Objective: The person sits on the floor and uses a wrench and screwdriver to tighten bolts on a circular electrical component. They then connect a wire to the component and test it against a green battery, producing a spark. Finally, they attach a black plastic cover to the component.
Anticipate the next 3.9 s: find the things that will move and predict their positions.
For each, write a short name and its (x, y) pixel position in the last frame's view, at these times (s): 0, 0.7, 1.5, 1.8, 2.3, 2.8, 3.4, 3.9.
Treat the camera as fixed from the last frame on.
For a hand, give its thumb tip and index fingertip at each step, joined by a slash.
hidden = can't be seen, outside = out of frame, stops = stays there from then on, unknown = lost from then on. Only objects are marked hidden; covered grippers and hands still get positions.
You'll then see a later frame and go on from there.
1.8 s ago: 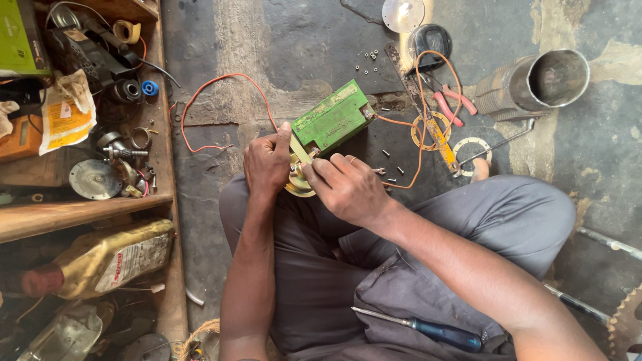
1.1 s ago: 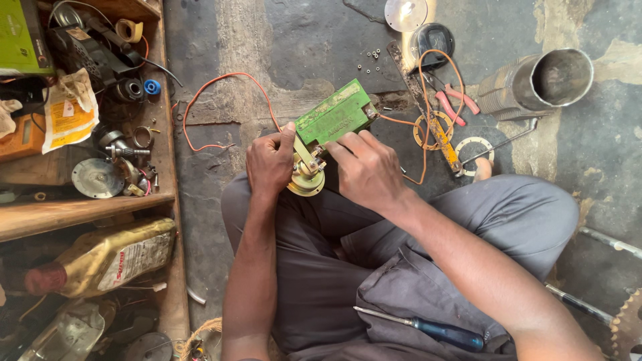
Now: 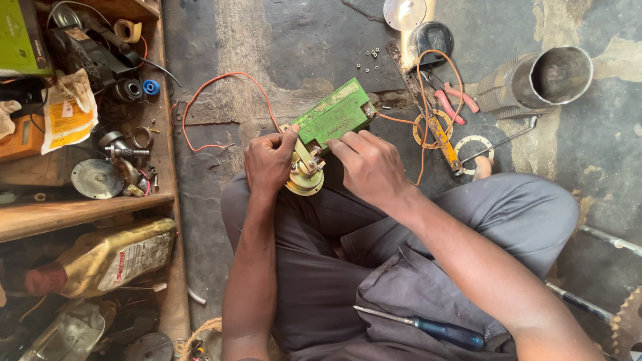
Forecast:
long looped orange wire: (424, 133) (427, 134) (430, 135) (439, 134) (436, 135) (432, 134) (446, 138) (434, 125)
right hand: (347, 155)/(331, 141) (350, 165)/(335, 155) (352, 168)/(335, 159) (354, 177)/(347, 173) (361, 175)/(348, 166) (344, 166)/(327, 158) (357, 175)/(354, 172) (415, 326)/(425, 304)

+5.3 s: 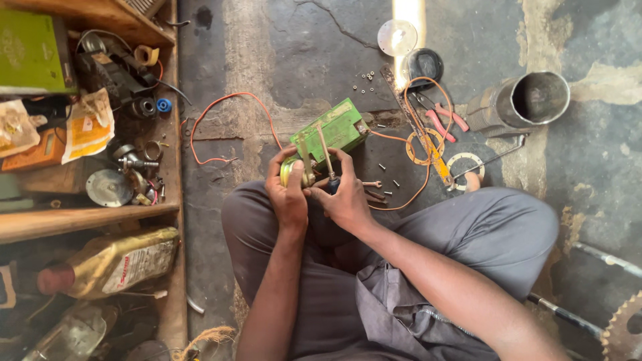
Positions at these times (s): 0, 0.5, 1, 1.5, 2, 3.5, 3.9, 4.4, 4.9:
blue-handled screwdriver: (332, 176) (366, 154) (346, 189) (350, 185) (356, 171) (345, 333) stops
left hand: (297, 163)/(294, 150) (252, 167)/(293, 145) (255, 163)/(294, 145) (263, 162)/(298, 146) (278, 165)/(301, 148) (279, 163)/(299, 151) (272, 162)/(298, 151) stops
right hand: (310, 191)/(330, 153) (368, 174)/(359, 136) (358, 204)/(348, 179) (361, 198)/(351, 174) (378, 175)/(365, 158) (331, 188)/(349, 174) (335, 191)/(343, 187) (329, 194)/(337, 192) (356, 317)/(364, 303)

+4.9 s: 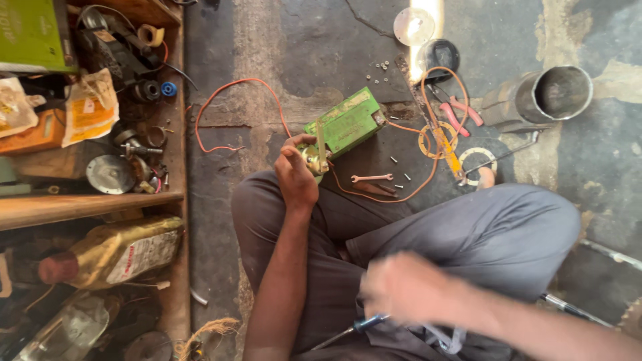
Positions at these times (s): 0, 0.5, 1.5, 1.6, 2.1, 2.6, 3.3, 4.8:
blue-handled screwdriver: (359, 326) (360, 294) (372, 177) (372, 176) (375, 166) (375, 169) (378, 175) (378, 337)
right hand: (370, 314)/(378, 300) (387, 308)/(378, 291) (391, 190)/(386, 172) (392, 189)/(387, 171) (398, 182)/(389, 162) (399, 186)/(391, 163) (397, 184)/(400, 170) (335, 178)/(351, 169)

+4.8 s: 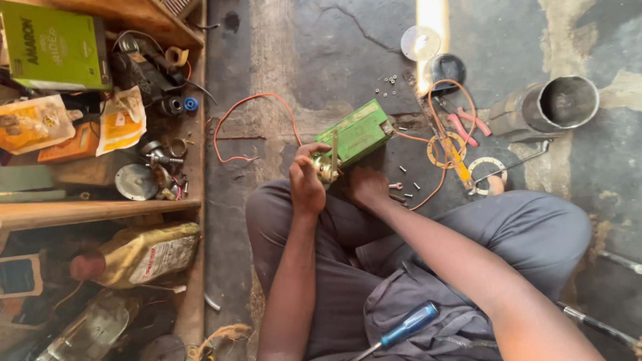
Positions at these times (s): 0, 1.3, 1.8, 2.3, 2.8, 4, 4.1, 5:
blue-handled screwdriver: (384, 342) (384, 342) (384, 342) (384, 334) (381, 187) (379, 178) stops
long looped orange wire: (445, 145) (445, 146) (431, 145) (437, 146) stops
left hand: (301, 161)/(324, 147) (298, 157)/(324, 148) (294, 155)/(323, 147) (295, 151)/(323, 145) (294, 154)/(324, 145) (298, 157)/(324, 148) (299, 157)/(325, 148) (315, 167)/(327, 148)
right hand: (341, 188)/(356, 179) (350, 202)/(356, 197) (350, 265)/(346, 250) (390, 329)/(392, 319) (400, 204)/(394, 181) (409, 191)/(392, 170) (409, 185)/(399, 171) (390, 191)/(392, 171)

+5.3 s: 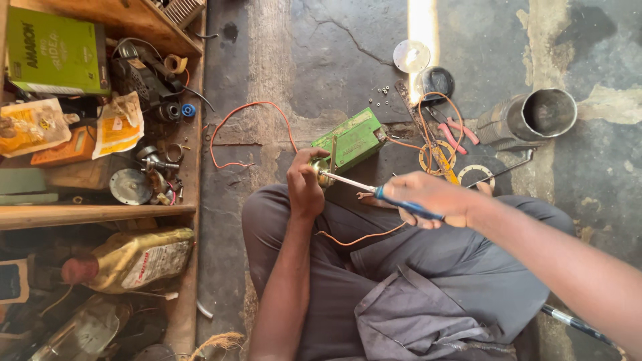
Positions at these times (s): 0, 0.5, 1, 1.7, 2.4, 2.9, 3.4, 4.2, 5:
blue-handled screwdriver: (379, 192) (353, 347) (353, 347) (353, 347) (353, 347) (355, 345) (358, 322) (374, 195) (376, 182)
right hand: (387, 190)/(386, 207) (367, 297)/(366, 297) (345, 204)/(341, 198) (340, 185)/(340, 184) (361, 306)/(364, 255) (379, 353)/(371, 333) (384, 334)/(367, 313) (387, 209)/(385, 190) (402, 192)/(383, 174)

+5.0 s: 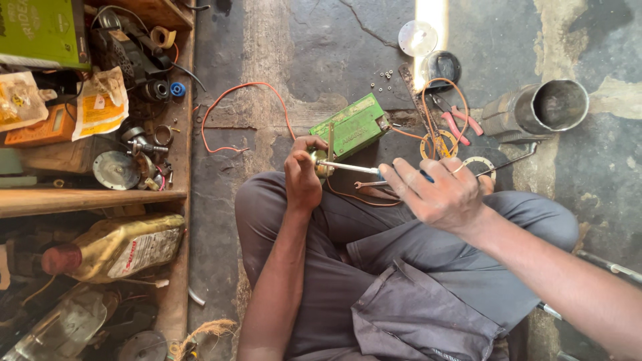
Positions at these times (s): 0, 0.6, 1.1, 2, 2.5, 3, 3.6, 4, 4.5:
blue-handled screwdriver: (377, 171) (374, 178) (379, 186) (351, 199) stops
right hand: (405, 182)/(386, 164) (392, 189)/(391, 170) (391, 182)/(381, 196) (323, 175)/(325, 174) (322, 179)/(325, 170) (337, 174)/(350, 167) (335, 181)/(339, 176) stops

